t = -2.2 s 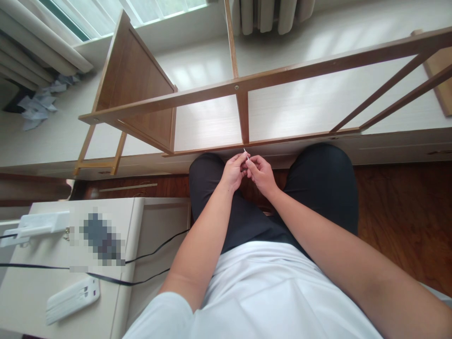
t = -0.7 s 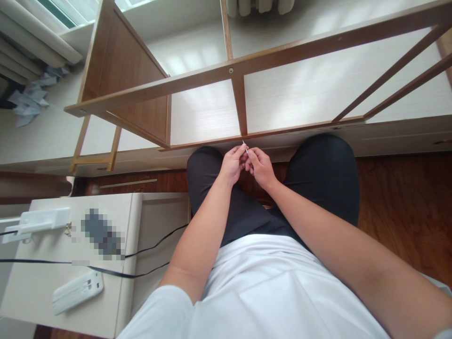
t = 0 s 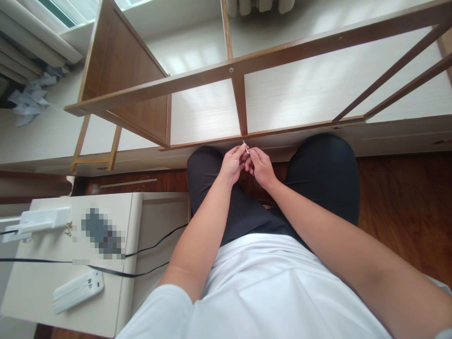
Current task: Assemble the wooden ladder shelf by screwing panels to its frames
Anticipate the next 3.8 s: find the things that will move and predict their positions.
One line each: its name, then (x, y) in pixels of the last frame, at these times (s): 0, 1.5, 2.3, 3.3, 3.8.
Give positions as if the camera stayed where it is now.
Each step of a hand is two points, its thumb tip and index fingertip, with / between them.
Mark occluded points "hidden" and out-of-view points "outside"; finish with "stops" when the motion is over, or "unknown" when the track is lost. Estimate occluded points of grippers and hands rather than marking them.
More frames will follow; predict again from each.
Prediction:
right hand: (251, 149)/(246, 158) (250, 148)/(245, 158) (246, 151)/(248, 158) (244, 154)/(248, 155) (242, 153)/(246, 154)

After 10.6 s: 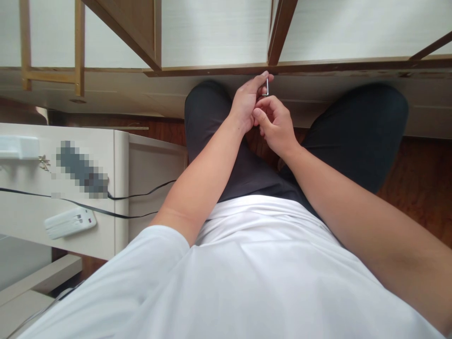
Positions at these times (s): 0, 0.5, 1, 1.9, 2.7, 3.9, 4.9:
left hand: (265, 71)/(266, 70) (257, 65)/(268, 76) (251, 65)/(263, 75) (263, 67)/(266, 74) (261, 68)/(265, 74) (258, 68)/(262, 73) (265, 72)/(266, 74)
right hand: (252, 110)/(254, 112) (263, 103)/(257, 110) unknown

